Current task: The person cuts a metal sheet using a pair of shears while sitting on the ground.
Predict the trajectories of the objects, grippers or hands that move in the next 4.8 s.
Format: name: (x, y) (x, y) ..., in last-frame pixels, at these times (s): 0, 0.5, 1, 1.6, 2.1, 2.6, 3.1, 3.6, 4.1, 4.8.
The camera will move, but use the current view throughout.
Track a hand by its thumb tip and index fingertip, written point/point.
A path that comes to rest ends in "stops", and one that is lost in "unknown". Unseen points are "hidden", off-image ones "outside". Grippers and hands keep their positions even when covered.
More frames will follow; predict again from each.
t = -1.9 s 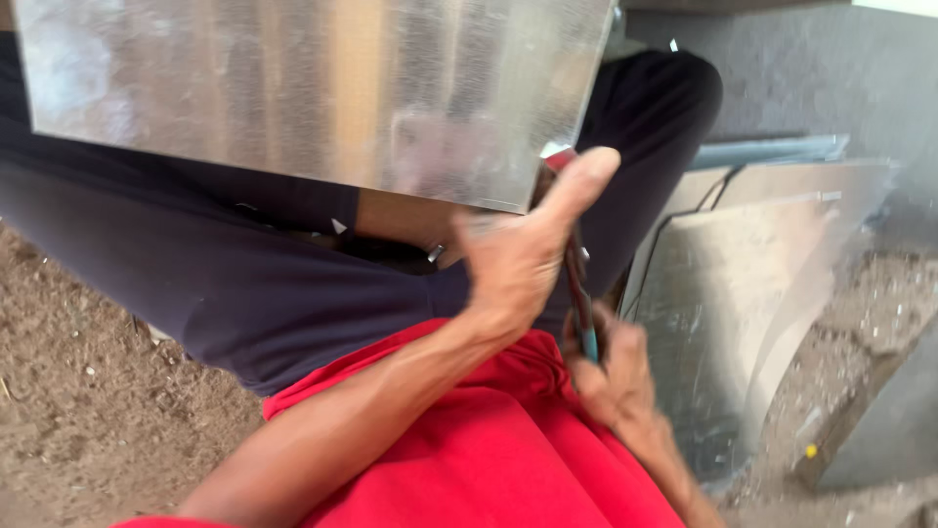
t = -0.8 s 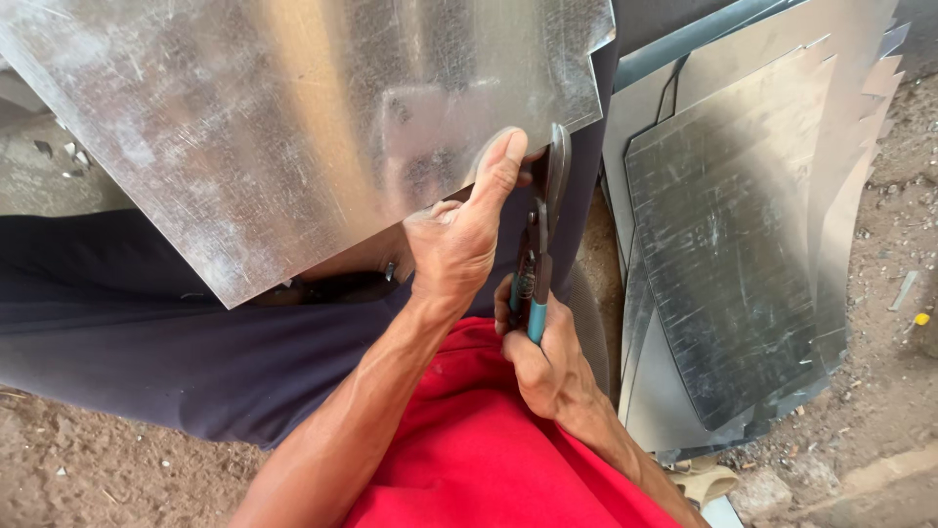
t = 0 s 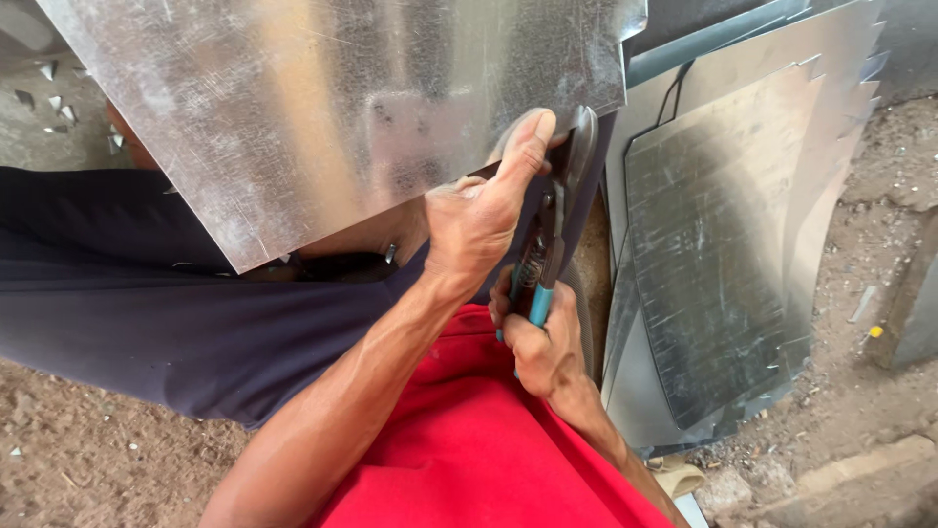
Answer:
shears with teal handles: (551, 227) (501, 286) (363, 279) (474, 245) (509, 276) (519, 272) (535, 294) (383, 267) (404, 271) (475, 267)
shiny scratched metal sheet: (344, 88) (160, 139) (65, 109) (203, 29) (267, 68) (192, 76) (140, 74) (378, 5) outside outside
left hand: (540, 145)/(537, 123) (252, 233)/(240, 185) (188, 315)/(111, 242) (313, 267)/(305, 216) (436, 229)/(387, 252) (331, 257)/(355, 272) outside (238, 211)/(236, 193) (261, 225)/(226, 216) (339, 222)/(341, 238)
right hand: (513, 322)/(501, 301) (541, 385)/(499, 334) (429, 374)/(384, 297) (525, 330)/(513, 316) (530, 348)/(531, 337) (532, 340)/(533, 330) (537, 354)/(529, 343) (422, 367)/(396, 312) (446, 345)/(445, 334) (527, 327)/(535, 321)

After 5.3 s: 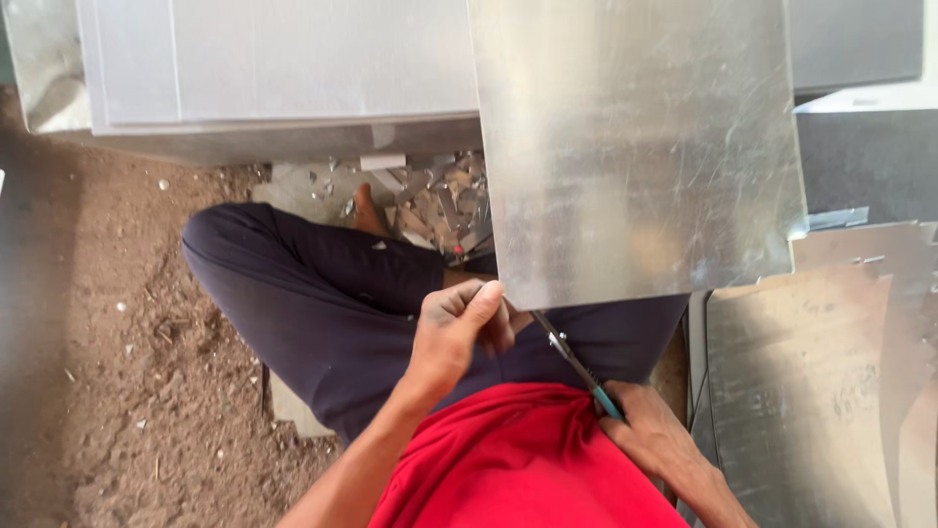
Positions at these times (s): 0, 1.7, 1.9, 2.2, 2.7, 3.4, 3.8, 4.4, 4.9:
shears with teal handles: (566, 352) (576, 352) (580, 366) (644, 366) (675, 507) (496, 316) (452, 284) (540, 311) (580, 349)
shiny scratched metal sheet: (638, 139) (779, 392) stops
dull grey metal sheet: (330, 56) (330, 56) (330, 56) (545, 96) (466, 148) (249, 172) (182, 214) (209, 176) (421, 142)
left hand: (488, 287)/(495, 316) (728, 373)/(730, 369) (408, 62)/(389, 32) (433, 153)/(368, 96) (340, 213)/(346, 209) (334, 281)/(332, 264) (326, 295)/(301, 310) (262, 210)/(275, 236) (457, 232)/(465, 264)
right hand: (607, 416)/(608, 412) (603, 426)/(614, 412) (615, 429)/(615, 423) (648, 438)/(637, 428) outside (547, 369)/(510, 342) (496, 319)/(484, 303) (594, 351)/(592, 342) (586, 408)/(588, 399)

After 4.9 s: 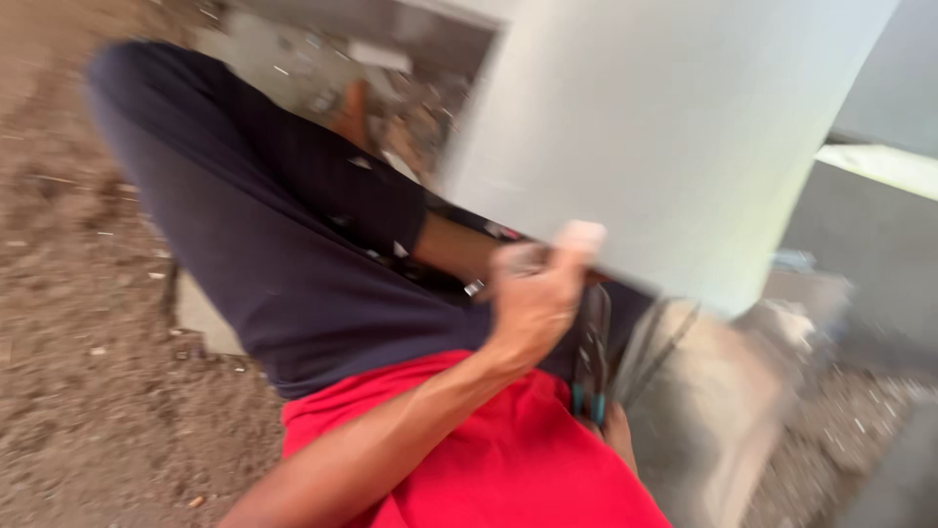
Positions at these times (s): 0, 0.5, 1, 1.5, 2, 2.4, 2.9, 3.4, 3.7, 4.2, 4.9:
shears with teal handles: (592, 355) (624, 351) (603, 343) (605, 361) (677, 372) (676, 373) (662, 373) (597, 357) (567, 329) (572, 326) (555, 304)
dull grey metal sheet: (660, 132) (730, 207) (731, 217) (752, 216) (642, 191) (648, 206) (620, 201) (657, 159) (624, 154) (624, 145) (621, 134)
left hand: (560, 221)/(553, 259) (595, 252)/(602, 246) (614, 259)/(616, 259) (620, 148)/(601, 188) (730, 304)/(718, 290) (731, 310)/(717, 297) (725, 307)/(709, 298) (534, 260)/(527, 252) (518, 265)/(518, 261) (516, 267)/(518, 269) (518, 280)/(515, 283)
right hand: (585, 416)/(585, 406) (621, 439)/(600, 403) (582, 418)/(570, 395) (601, 437)/(583, 404) (631, 438)/(621, 394) (641, 440)/(631, 417) (619, 442)/(610, 424) (616, 453)/(582, 400) (580, 425)/(547, 359) (579, 406)/(567, 380) (568, 393)/(552, 359)

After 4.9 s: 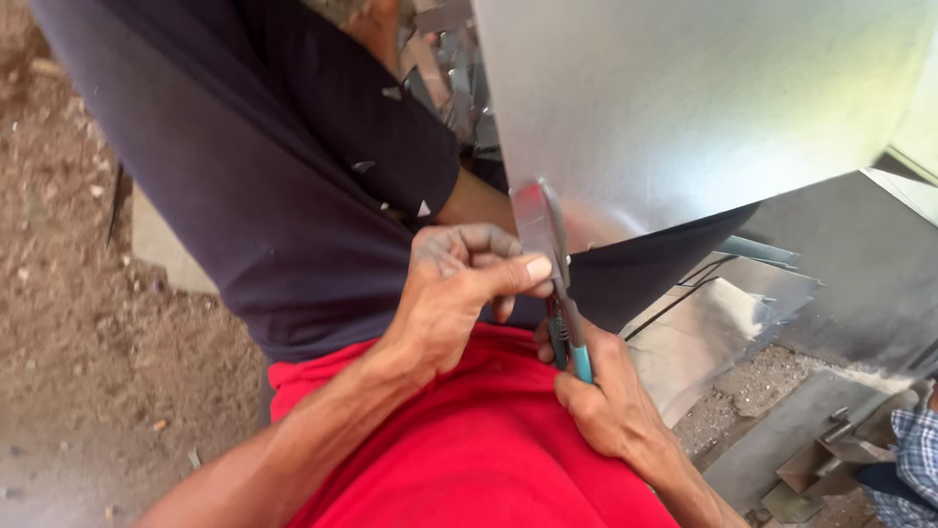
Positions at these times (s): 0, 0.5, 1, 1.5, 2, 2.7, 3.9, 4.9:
shears with teal handles: (561, 286) (552, 282) (700, 364) (683, 377) (698, 362) (655, 383) (589, 361) (616, 371)
dull grey metal sheet: (689, 95) (675, 98) (703, 124) (727, 164) (732, 189) (714, 138) (723, 154) (642, 90)
left hand: (539, 267)/(531, 267) (516, 257)/(489, 243) (550, 199)/(554, 170) (754, 325)/(746, 305) (753, 328)/(744, 312) (752, 307)/(741, 288) (688, 321)/(702, 271) (555, 257)/(557, 232)
right hand: (567, 388)/(550, 347) (566, 373)/(563, 348) (618, 400)/(621, 378) (641, 437)/(628, 370) (654, 414)/(644, 404) (631, 447)/(615, 377) (574, 411)/(561, 395) (622, 429)/(609, 414)

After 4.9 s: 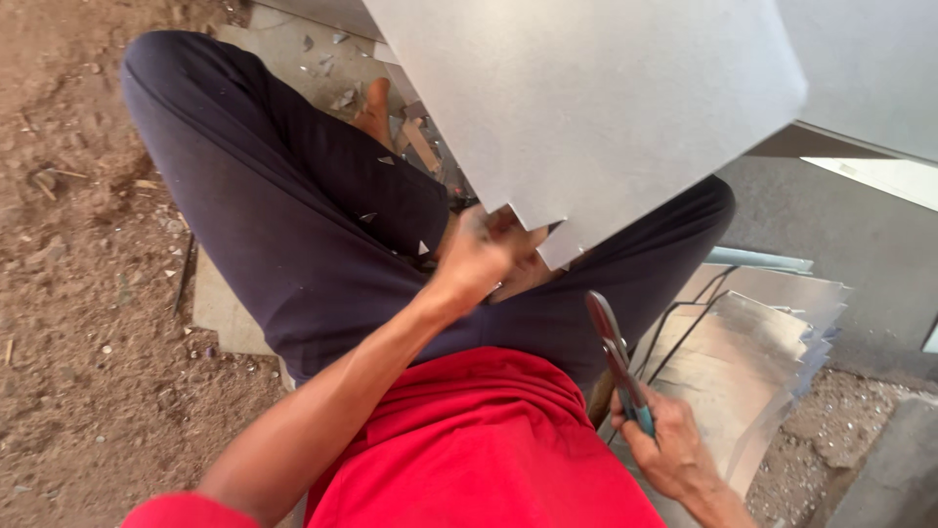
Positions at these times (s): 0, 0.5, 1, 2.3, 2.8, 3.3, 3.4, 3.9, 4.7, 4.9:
shears with teal handles: (619, 364) (595, 318) (575, 310) (543, 269) (552, 284) (639, 342) (654, 337) (657, 341) (609, 334) (635, 340)
dull grey metal sheet: (586, 95) (608, 106) (609, 66) (609, 62) (613, 114) (614, 149) (628, 161) (610, 175) (553, 108) (568, 115)
left hand: (535, 247)/(536, 227) (553, 248)/(510, 208) (522, 228)/(519, 197) (489, 187)/(479, 135) (495, 155)/(500, 174) (683, 261)/(668, 257) (694, 268)/(680, 264) (678, 282)/(670, 277) (666, 256)/(664, 245) (653, 243)/(655, 232)
right hand: (629, 421)/(616, 408) (627, 408)/(593, 358) (612, 396)/(606, 385) (555, 349)/(527, 315) (577, 359)/(567, 353) (615, 412)/(599, 351) (626, 410)/(611, 346) (628, 407)/(616, 356) (586, 393)/(580, 381) (597, 395)/(591, 381)

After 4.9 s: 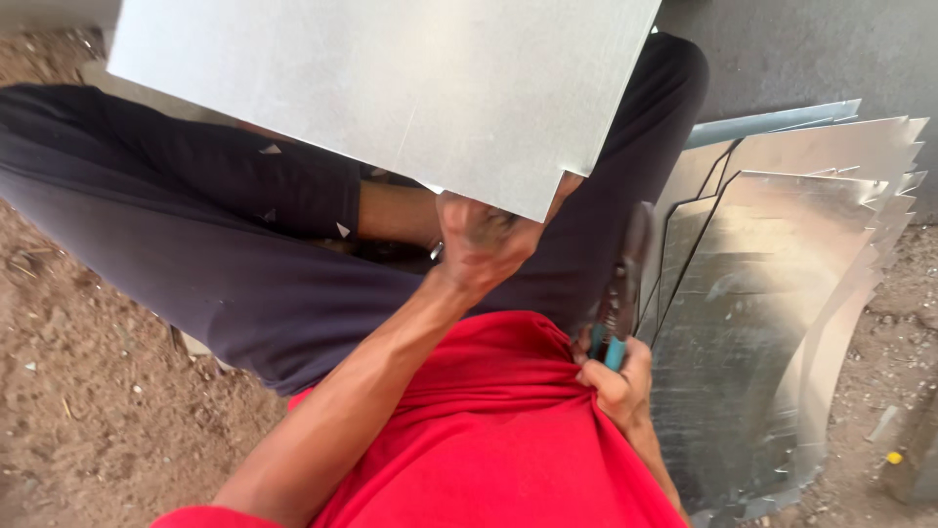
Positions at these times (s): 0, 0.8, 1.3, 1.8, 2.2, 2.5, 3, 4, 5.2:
shears with teal handles: (621, 290) (641, 277) (617, 298) (489, 274) (482, 258) (540, 290) (553, 317) (519, 315) (505, 316)
dull grey metal sheet: (396, 81) (535, 98) (519, 121) (391, 72) (371, 80) (394, 93) (385, 99) (480, 58) (567, 38)
left hand: (563, 189)/(554, 176) (664, 203)/(663, 197) (620, 196)/(615, 189) (370, 235)/(327, 166) (363, 245)/(340, 177) (430, 266)/(435, 221) (455, 237)/(435, 238) (285, 156)/(282, 147) (425, 257)/(402, 212)
right hand: (592, 363)/(583, 349) (602, 361)/(589, 342) (577, 364)/(565, 349) (536, 361)/(487, 295) (532, 339)/(520, 325) (563, 370)/(553, 358) (554, 382)/(557, 372) (537, 382)/(528, 346) (525, 388)/(518, 355)

